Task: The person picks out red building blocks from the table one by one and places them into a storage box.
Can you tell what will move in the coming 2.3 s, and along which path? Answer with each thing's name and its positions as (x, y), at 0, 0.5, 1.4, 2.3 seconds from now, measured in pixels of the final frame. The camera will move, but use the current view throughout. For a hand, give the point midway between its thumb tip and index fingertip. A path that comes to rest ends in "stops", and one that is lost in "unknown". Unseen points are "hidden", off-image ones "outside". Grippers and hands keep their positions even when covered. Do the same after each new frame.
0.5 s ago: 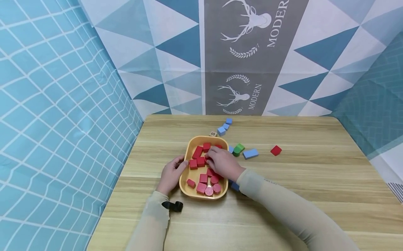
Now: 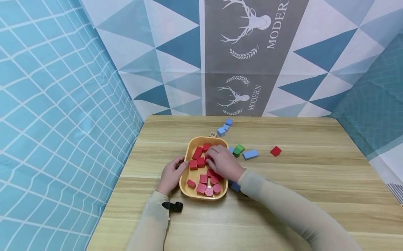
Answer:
right hand: (202, 160) (209, 156) (208, 170) (262, 140)

